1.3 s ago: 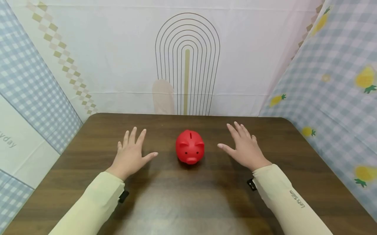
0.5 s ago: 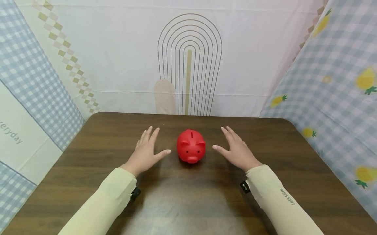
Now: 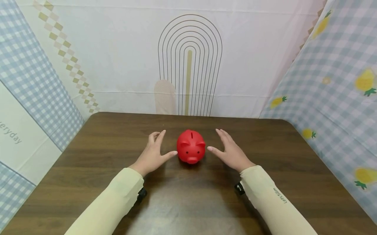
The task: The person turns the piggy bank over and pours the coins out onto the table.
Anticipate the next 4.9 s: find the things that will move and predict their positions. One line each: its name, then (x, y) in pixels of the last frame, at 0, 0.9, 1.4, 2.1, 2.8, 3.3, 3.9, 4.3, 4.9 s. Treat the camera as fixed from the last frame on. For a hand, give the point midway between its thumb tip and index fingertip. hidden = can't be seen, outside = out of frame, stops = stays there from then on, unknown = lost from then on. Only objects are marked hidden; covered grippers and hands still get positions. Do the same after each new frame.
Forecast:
right hand: (213, 138) (206, 139) (203, 140) (202, 140) (199, 143) (199, 144) (198, 144) stops

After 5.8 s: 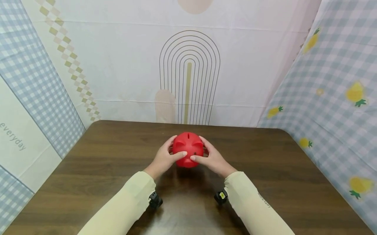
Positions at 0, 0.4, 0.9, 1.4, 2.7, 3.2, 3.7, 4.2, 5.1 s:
red piggy bank: (188, 149) (188, 149) (189, 151) (190, 152) (194, 150) (194, 150) (194, 152) (194, 154) (193, 157)
left hand: (184, 144) (183, 143) (183, 143) (183, 143) (187, 153) (189, 154) (189, 155) stops

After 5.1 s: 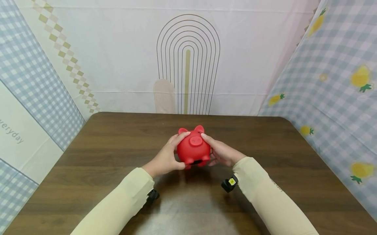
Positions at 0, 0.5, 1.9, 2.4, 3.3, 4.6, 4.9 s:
red piggy bank: (194, 148) (192, 146) (183, 136) (182, 136) (183, 136) (181, 138) (181, 139)
round black piggy bank plug: (197, 162) (195, 159) (190, 145) (189, 143) (191, 142) (189, 145) (189, 146)
left hand: (191, 148) (188, 146) (178, 135) (177, 135) (179, 135) stops
right hand: (200, 141) (202, 142) (204, 134) (199, 138) (195, 142) (190, 144) (190, 145)

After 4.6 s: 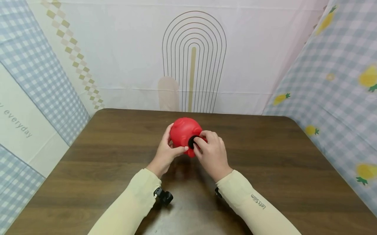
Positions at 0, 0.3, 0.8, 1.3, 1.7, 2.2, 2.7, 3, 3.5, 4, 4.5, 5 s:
round black piggy bank plug: (194, 142) (194, 143) (193, 145) (193, 146) (195, 146) (195, 144) (193, 144) (193, 144) (194, 142) (194, 142) (203, 141) (214, 140)
right hand: (195, 142) (195, 143) (196, 145) (195, 148) (196, 146) (195, 145) (194, 144) (194, 144) (197, 143) (197, 143) (205, 141) (216, 140)

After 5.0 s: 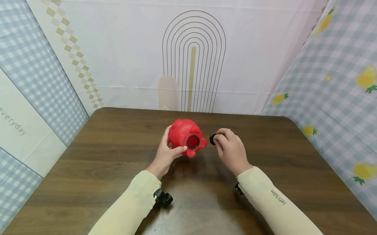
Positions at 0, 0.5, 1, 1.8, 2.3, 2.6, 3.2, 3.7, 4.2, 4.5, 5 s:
round black piggy bank plug: (214, 139) (219, 138) (223, 138) (230, 141) (233, 144) (235, 146) (235, 147) (236, 147) (236, 147) (236, 147) hidden
right hand: (216, 139) (222, 139) (225, 138) (232, 141) (235, 144) (237, 145) (238, 147) (238, 146) (239, 143) (237, 140) (229, 136)

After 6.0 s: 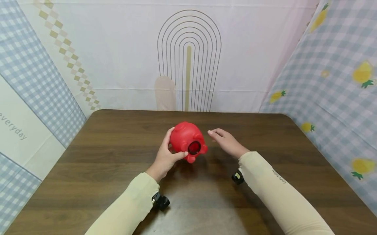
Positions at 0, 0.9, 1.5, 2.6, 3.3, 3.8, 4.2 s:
red piggy bank: (188, 140) (194, 144) (193, 147) (196, 149) (197, 149) stops
left hand: (184, 139) (190, 143) (191, 147) (194, 150) stops
right hand: (209, 134) (205, 134) (201, 136) (201, 137) (202, 137) (205, 137) (208, 136)

